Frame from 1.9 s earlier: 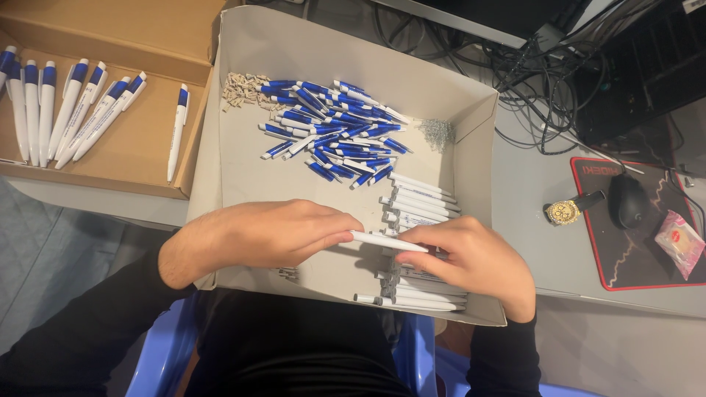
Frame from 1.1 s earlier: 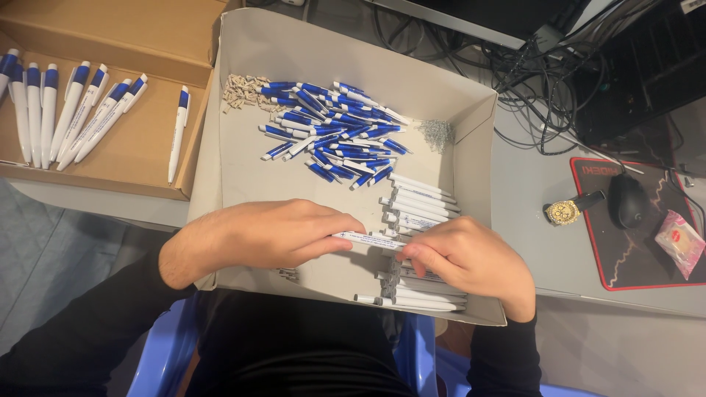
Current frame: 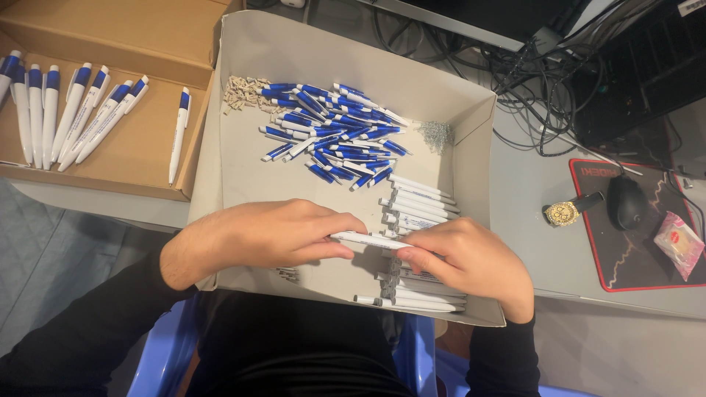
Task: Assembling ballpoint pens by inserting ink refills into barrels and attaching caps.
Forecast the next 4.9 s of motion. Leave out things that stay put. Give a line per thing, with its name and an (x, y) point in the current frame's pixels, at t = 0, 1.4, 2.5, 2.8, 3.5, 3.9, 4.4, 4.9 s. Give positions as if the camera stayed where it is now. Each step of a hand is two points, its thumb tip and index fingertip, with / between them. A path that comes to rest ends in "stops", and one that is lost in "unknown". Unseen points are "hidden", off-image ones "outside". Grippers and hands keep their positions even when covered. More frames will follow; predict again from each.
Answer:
white ballpoint pen with blue cap: (359, 238) (358, 238) (359, 239) (360, 239) (360, 239) (362, 240) (364, 235) (362, 222)
left hand: (349, 250)/(350, 245) (349, 244)/(361, 239) (345, 233)/(361, 237) (344, 233)/(363, 237) (348, 242)/(352, 247) (348, 239)/(345, 252) (349, 240)/(355, 239) (334, 227)/(341, 216)
right hand: (403, 253)/(412, 272) (401, 257)/(404, 265) (398, 265)/(400, 261) (399, 258)/(403, 265) (401, 249)/(411, 273) (402, 256)/(396, 258) (407, 248)/(387, 242) (410, 245)/(402, 247)

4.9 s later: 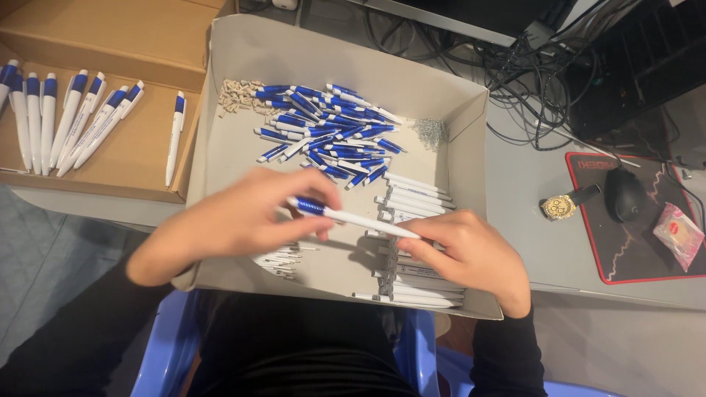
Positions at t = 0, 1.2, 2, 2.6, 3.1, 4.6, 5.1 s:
white ballpoint pen with blue cap: (355, 219) (104, 107) (144, 134) stops
left hand: (327, 225)/(334, 214) (103, 64)/(110, 46) (115, 69)/(112, 52) (261, 218)/(265, 212) (260, 227)/(255, 226) (395, 159)/(397, 158) (404, 162)/(407, 155)
right hand: (405, 241)/(397, 244) (417, 239)/(408, 239) (437, 215)/(420, 219) (430, 220)/(414, 223) (426, 221)/(410, 226) (447, 197)/(431, 205) (449, 197)/(433, 205)

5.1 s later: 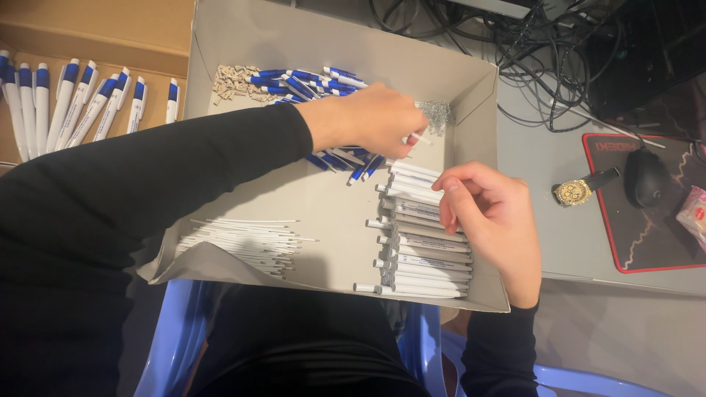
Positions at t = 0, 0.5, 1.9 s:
thin white ink refill: (417, 137) (417, 149) (367, 204)
small metal spring: hidden (427, 179) (419, 200)
left hand: (405, 147)/(410, 140) (414, 173)/(403, 166) (357, 213)/(328, 222)
right hand: (450, 184)/(432, 193) (441, 184)/(425, 191) (416, 206)/(410, 208)

